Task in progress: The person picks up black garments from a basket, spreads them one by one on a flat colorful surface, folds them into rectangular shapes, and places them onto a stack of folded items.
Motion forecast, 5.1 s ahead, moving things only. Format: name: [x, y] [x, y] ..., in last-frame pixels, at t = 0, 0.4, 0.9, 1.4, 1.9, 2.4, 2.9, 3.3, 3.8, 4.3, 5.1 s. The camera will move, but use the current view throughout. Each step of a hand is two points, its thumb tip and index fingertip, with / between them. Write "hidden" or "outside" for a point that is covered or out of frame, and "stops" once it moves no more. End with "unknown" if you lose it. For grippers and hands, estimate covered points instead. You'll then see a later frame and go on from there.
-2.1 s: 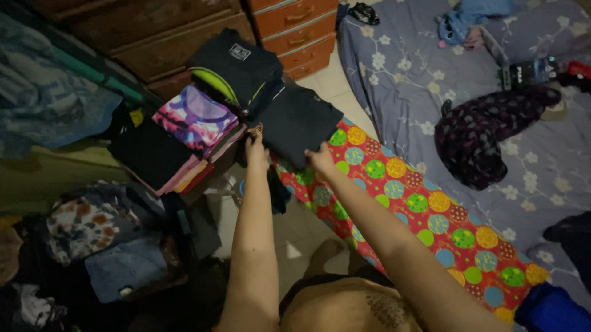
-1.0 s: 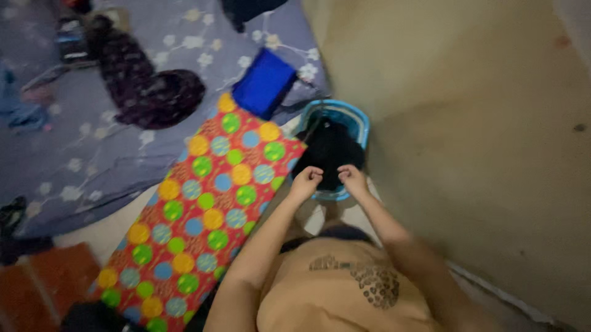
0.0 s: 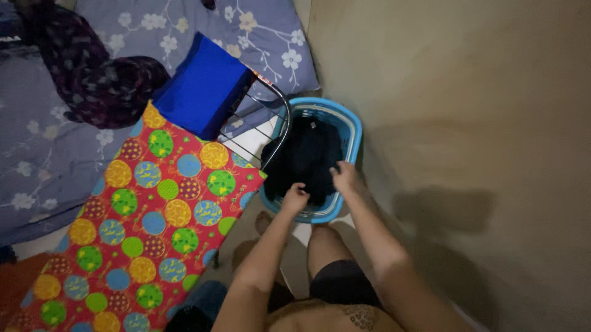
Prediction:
black T-shirt with QR code print: [309, 166] [308, 202] [341, 256] [319, 292] outside outside outside outside [185, 301] [133, 325] [118, 307]
left hand: [309, 193]/[304, 183] [304, 209]/[308, 176] [330, 229]/[339, 218] [307, 316]/[274, 271] outside outside/[171, 331] outside outside outside/[140, 319] outside outside
right hand: [329, 164]/[337, 157] [322, 212]/[322, 201] [368, 254]/[368, 228] [357, 259]/[342, 250] outside/[309, 314] outside outside outside/[126, 318] [177, 280]/[173, 285] [118, 272]/[116, 267] [180, 291]/[174, 275]

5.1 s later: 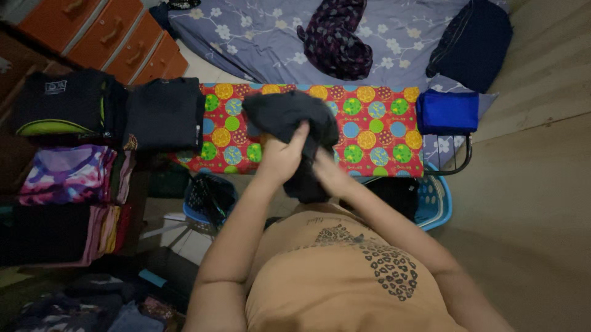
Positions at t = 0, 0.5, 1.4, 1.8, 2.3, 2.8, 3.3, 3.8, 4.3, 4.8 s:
black T-shirt with QR code print: [297, 129] [301, 163] [377, 250] [387, 258] [361, 248] [373, 231] [349, 239] [357, 222] [323, 211] [311, 170]
left hand: [303, 125]/[304, 117] [256, 149]/[258, 143] [389, 261]/[384, 261] [397, 254]/[406, 246] [366, 270]/[366, 242] [306, 243]/[308, 212] [309, 240]/[284, 213] [367, 225]/[367, 212] [300, 214]/[294, 201] [228, 154]/[212, 147]
right hand: [312, 166]/[312, 153] [357, 189]/[358, 184] [402, 252]/[403, 238] [368, 238]/[365, 234] [374, 243]/[358, 236] [447, 216]/[440, 209] [387, 229]/[382, 214] [362, 236]/[376, 210] [381, 196]/[373, 190] [418, 135]/[411, 131]

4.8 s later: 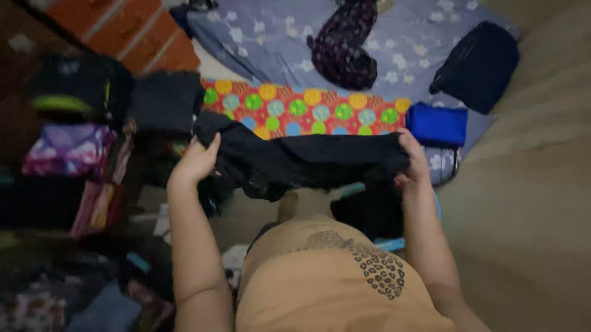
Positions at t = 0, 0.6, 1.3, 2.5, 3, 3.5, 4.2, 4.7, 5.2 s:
black T-shirt with QR code print: [297, 159] [294, 112] [302, 129] [298, 126] [300, 119] [277, 54] [289, 112] [301, 137] [297, 124]
left hand: [219, 133]/[206, 127] [223, 31]/[204, 14] [229, 161]/[229, 158] [210, 153]/[211, 150] [206, 128]/[214, 125] [129, 36]/[148, 29] [167, 122]/[160, 114] [219, 182]/[210, 185] [185, 100]/[194, 109]
right hand: [403, 135]/[397, 131] [408, 76]/[410, 74] [383, 148]/[386, 146] [365, 176]/[381, 174] [403, 145]/[403, 141] [445, 45]/[441, 41] [437, 122]/[424, 128] [386, 180]/[387, 184] [394, 132]/[394, 137]

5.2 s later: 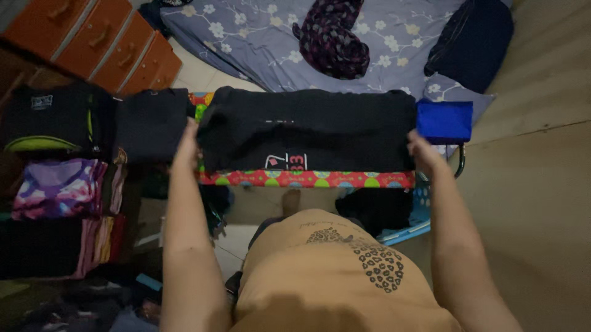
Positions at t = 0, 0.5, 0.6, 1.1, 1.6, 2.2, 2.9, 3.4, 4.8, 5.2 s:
black T-shirt with QR code print: [307, 132] [302, 124] [299, 120] [294, 57] [290, 59] [295, 120] [302, 131] [304, 132] [311, 133] [312, 134]
left hand: [192, 120]/[200, 127] [198, 136]/[197, 127] [188, 126]/[185, 112] [159, 49]/[155, 41] [139, 68]/[131, 58] [198, 152]/[193, 151] [224, 164]/[212, 151] [269, 149]/[268, 140] [298, 166]/[296, 147] [299, 169]/[297, 150]
right hand: [408, 130]/[406, 134] [395, 144]/[391, 132] [398, 136]/[396, 120] [424, 44]/[439, 28] [430, 59]/[436, 48] [388, 140]/[390, 139] [394, 158]/[409, 153] [411, 146]/[405, 147] [342, 168]/[343, 148] [358, 154]/[363, 134]

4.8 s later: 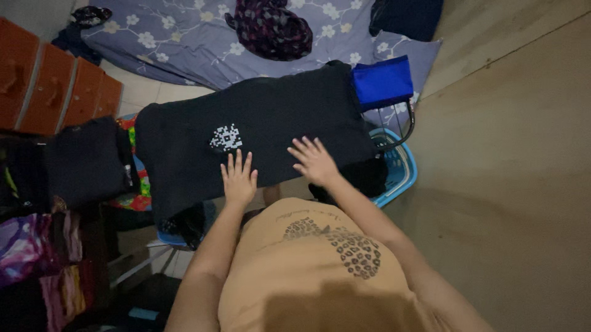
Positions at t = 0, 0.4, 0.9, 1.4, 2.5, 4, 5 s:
black T-shirt with QR code print: [259, 136] [261, 136] [258, 137] [257, 133] [246, 134] [246, 130] [234, 125]
left hand: [256, 172]/[250, 153] [258, 174]/[251, 156] [184, 188]/[173, 174] [173, 129]/[159, 124] [188, 166]/[177, 152] [149, 95]/[151, 101] [112, 81]/[113, 76]
right hand: [298, 164]/[293, 145] [313, 145]/[313, 124] [261, 174]/[254, 156] [197, 131]/[207, 120] [246, 126]/[242, 122] [316, 43]/[320, 42] [341, 51]/[340, 34]

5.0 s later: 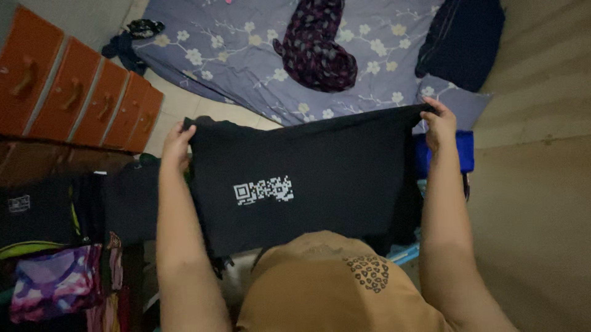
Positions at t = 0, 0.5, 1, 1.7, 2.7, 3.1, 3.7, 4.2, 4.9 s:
black T-shirt with QR code print: [305, 180] [314, 206] [321, 212] [311, 220] [315, 217] [309, 221] [291, 218] [288, 216] [284, 227]
left hand: [194, 127]/[193, 120] [218, 216]/[209, 213] [228, 242]/[219, 237] [188, 198]/[195, 195] [282, 230]/[275, 209] [307, 227]/[302, 207] [304, 222]/[296, 206] [292, 183]/[291, 181] [298, 255]/[311, 248]
right hand: [422, 115]/[424, 98] [432, 207]/[429, 195] [445, 221]/[440, 209] [395, 192]/[409, 177] [407, 197]/[431, 188] [392, 202]/[407, 180] [357, 203]/[366, 195] [348, 176]/[349, 172] [335, 218]/[338, 199]

